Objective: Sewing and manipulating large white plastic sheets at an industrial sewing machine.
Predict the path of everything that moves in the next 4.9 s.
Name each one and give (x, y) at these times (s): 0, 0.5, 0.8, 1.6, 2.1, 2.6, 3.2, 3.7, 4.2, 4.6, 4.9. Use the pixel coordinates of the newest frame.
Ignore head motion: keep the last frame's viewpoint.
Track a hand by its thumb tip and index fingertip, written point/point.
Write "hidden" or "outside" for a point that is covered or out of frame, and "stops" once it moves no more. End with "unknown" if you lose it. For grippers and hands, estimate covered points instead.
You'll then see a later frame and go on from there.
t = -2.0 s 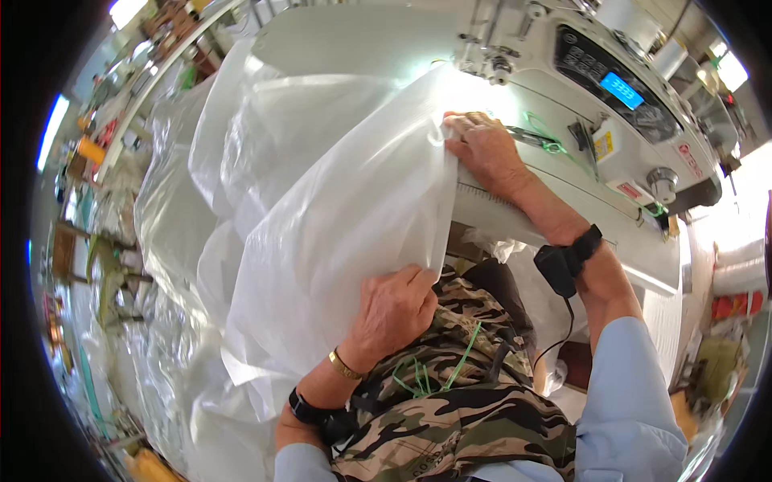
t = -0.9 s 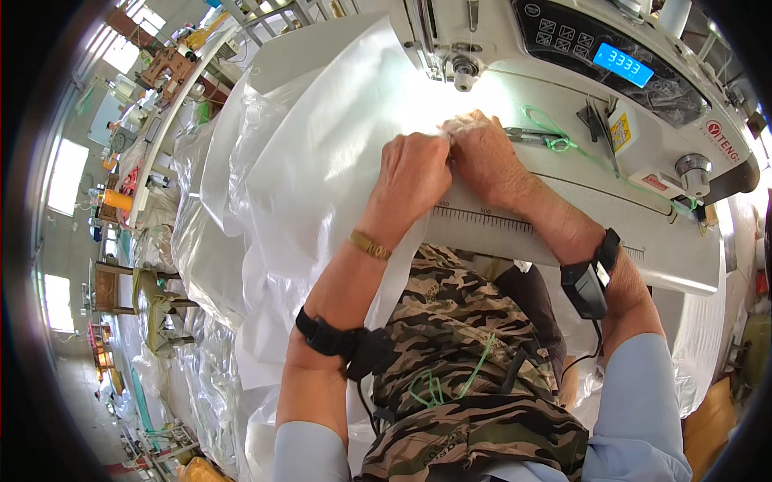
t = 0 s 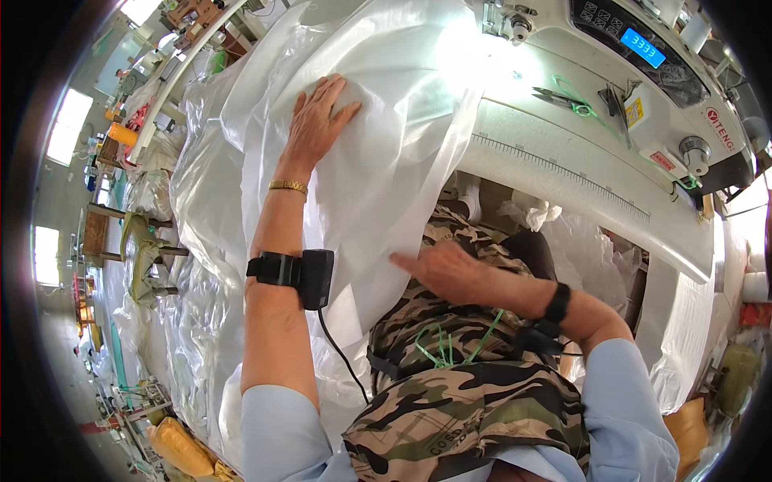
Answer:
large white plastic sheet: (350, 175) (410, 216) (406, 209) (370, 289) (379, 285) (408, 274) (401, 277) (313, 263) (351, 207) (367, 180) (367, 178)
left hand: (358, 106)/(342, 80) (348, 107)/(335, 82) (346, 115)/(333, 89) (249, 297)/(233, 283) (371, 351)/(363, 341) (366, 361)/(366, 366) (376, 369)/(374, 371) (220, 348)/(219, 347) (314, 334)/(314, 326) (383, 360)/(398, 347) (417, 276)/(405, 250)
right hand: (424, 272)/(400, 253) (505, 345)/(511, 341) (540, 305)/(538, 293) (556, 304)/(553, 295) (563, 290)/(564, 286) (611, 240)/(626, 221) (678, 202)/(668, 172) (569, 260)/(562, 248) (514, 307)/(507, 290) (444, 233)/(463, 197) (408, 263)/(411, 252)

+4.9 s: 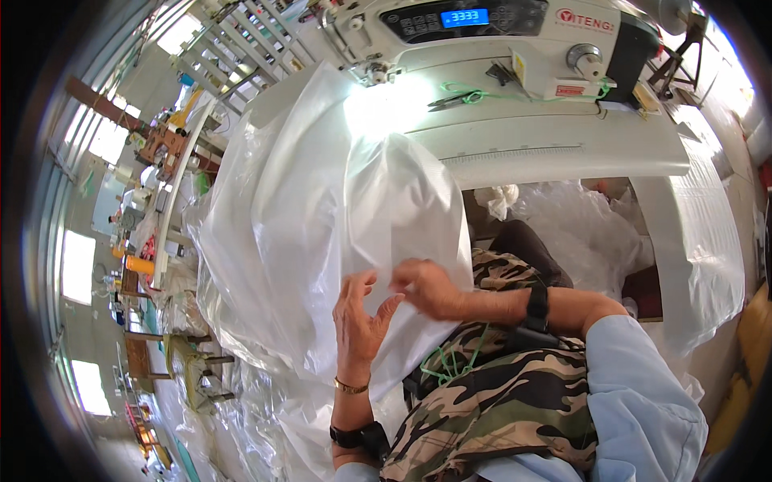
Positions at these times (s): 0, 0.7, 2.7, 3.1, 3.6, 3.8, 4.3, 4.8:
large white plastic sheet: (338, 235) (336, 240) (338, 273) (336, 262) (319, 269) (300, 298) (331, 302) (323, 278)
left hand: (393, 293)/(377, 276) (264, 236)/(268, 244) (237, 187)/(230, 175) (378, 262)/(354, 248) (245, 323)/(219, 314) (226, 388)/(204, 378) (373, 376)/(353, 358) (200, 419)/(192, 416)
right hand: (396, 290)/(396, 280) (420, 290)/(420, 283) (400, 258)/(388, 246) (397, 268)/(404, 262) (412, 235)/(418, 249) (421, 241)/(425, 257) (436, 221)/(442, 236) (456, 203)/(467, 224)

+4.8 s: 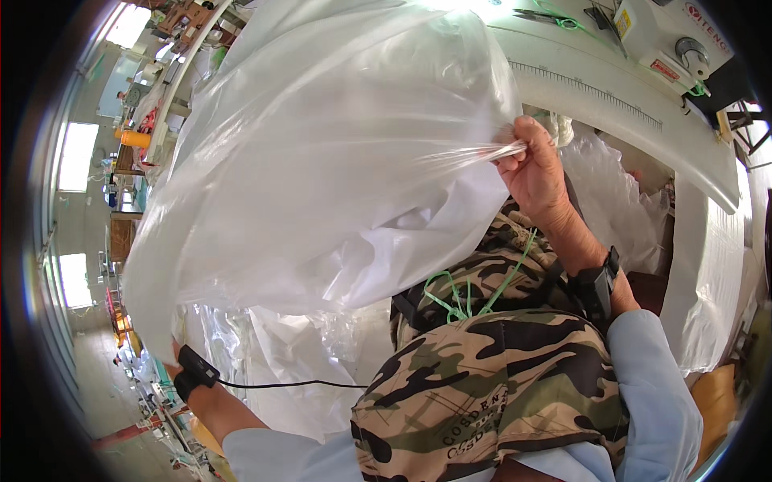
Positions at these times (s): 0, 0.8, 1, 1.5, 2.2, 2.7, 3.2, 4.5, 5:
large white plastic sheet: (332, 163) (357, 131) (360, 127) (374, 131) (368, 133) (365, 140) (355, 126) (335, 94) (321, 121)
left hand: (167, 312)/(161, 308) (378, 170)/(361, 145) (378, 168)/(366, 164) (398, 172)/(383, 176) (430, 191)/(432, 202) (415, 175)/(417, 186) (430, 179)/(433, 183) (404, 189)/(404, 185) (411, 191)/(402, 164)
right hand: (521, 118)/(526, 144) (451, 214)/(470, 216) (450, 215)/(469, 216) (448, 221)/(472, 219) (439, 253)/(442, 248) (514, 215)/(504, 194) (453, 243)/(446, 231) (436, 123)/(440, 114) (444, 104)/(445, 96)

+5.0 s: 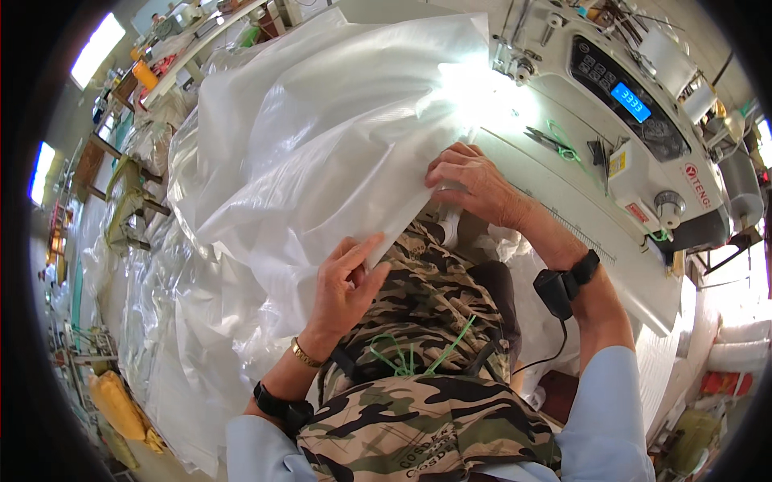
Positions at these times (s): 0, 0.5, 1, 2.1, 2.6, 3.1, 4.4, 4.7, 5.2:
large white plastic sheet: (326, 169) (329, 163) (326, 164) (340, 125) (335, 115) (333, 143) (381, 188) (386, 185) (380, 198)
left hand: (380, 263)/(381, 237) (376, 243)/(377, 236) (375, 250)/(382, 239) (439, 186)/(437, 190) (473, 122)/(469, 121) (350, 111)/(356, 106) (359, 116)/(360, 100) (393, 237)/(403, 186) (323, 213)/(331, 187)
right hand: (436, 196)/(439, 188) (441, 187)/(456, 167) (460, 145)/(476, 129) (463, 139)/(485, 116) (485, 135)/(490, 110) (477, 126)/(483, 119) (514, 317)/(524, 321) (455, 263)/(463, 257) (358, 298)/(346, 300)

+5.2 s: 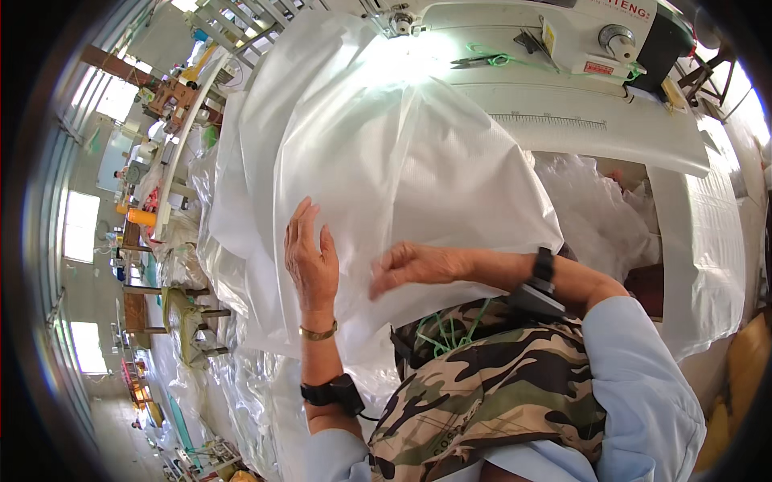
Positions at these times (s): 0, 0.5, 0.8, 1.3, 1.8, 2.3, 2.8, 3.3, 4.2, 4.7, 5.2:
large white plastic sheet: (362, 193) (371, 197) (359, 200) (362, 202) (367, 213) (377, 215) (379, 217) (379, 218) (385, 220) (394, 210) (395, 213)
left hand: (328, 231)/(322, 207) (352, 239)/(353, 213) (328, 217)/(320, 216) (368, 234)/(358, 224) (426, 283)/(410, 244) (411, 264)/(406, 263) (398, 274)/(394, 268) (343, 255)/(344, 251) (424, 285)/(417, 281) (411, 283)/(414, 277) (380, 274)/(381, 276)
right hand: (387, 283)/(381, 290) (443, 265)/(445, 272) (421, 212)/(409, 198) (436, 311)/(442, 296) (432, 338)/(446, 324) (436, 341)/(451, 328) (461, 246)/(460, 238) (468, 269)/(461, 278) (430, 324)/(438, 316) (422, 338)/(431, 330) (523, 292)/(507, 271)

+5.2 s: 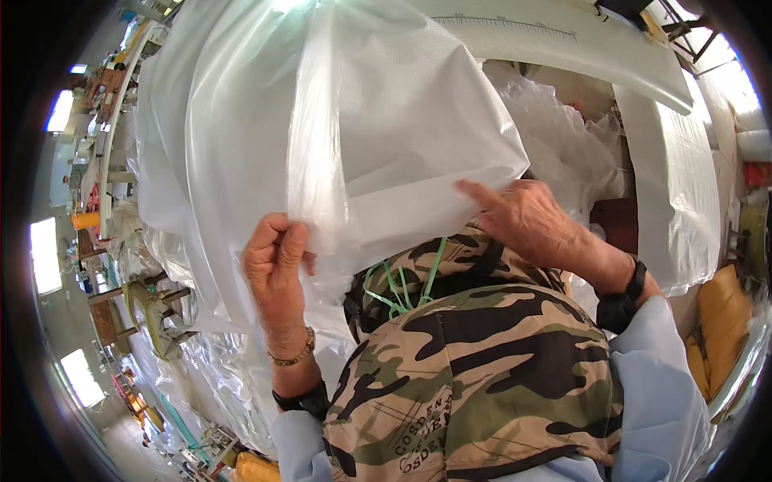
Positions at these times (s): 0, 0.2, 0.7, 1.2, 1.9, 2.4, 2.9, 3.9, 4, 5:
large white plastic sheet: (314, 145) (305, 147) (249, 177) (245, 179) (238, 138) (215, 112) (234, 181) (219, 196) (213, 193) (214, 138)
left hand: (300, 223)/(303, 225) (277, 217)/(279, 217) (305, 216)/(301, 227) (318, 221)/(322, 235) (203, 228)/(204, 230) (265, 251)/(272, 243) (321, 230)/(327, 242) (303, 243)/(285, 213) (303, 243)/(285, 214) (288, 233)/(288, 221)
right hand: (484, 226)/(463, 202) (520, 200)/(506, 174) (423, 352)/(414, 331) (364, 337)/(362, 322) (329, 204)/(317, 133) (267, 244)/(242, 230) (329, 188)/(321, 181) (307, 195)/(306, 185) (306, 194)/(305, 183) (325, 63)/(326, 34)

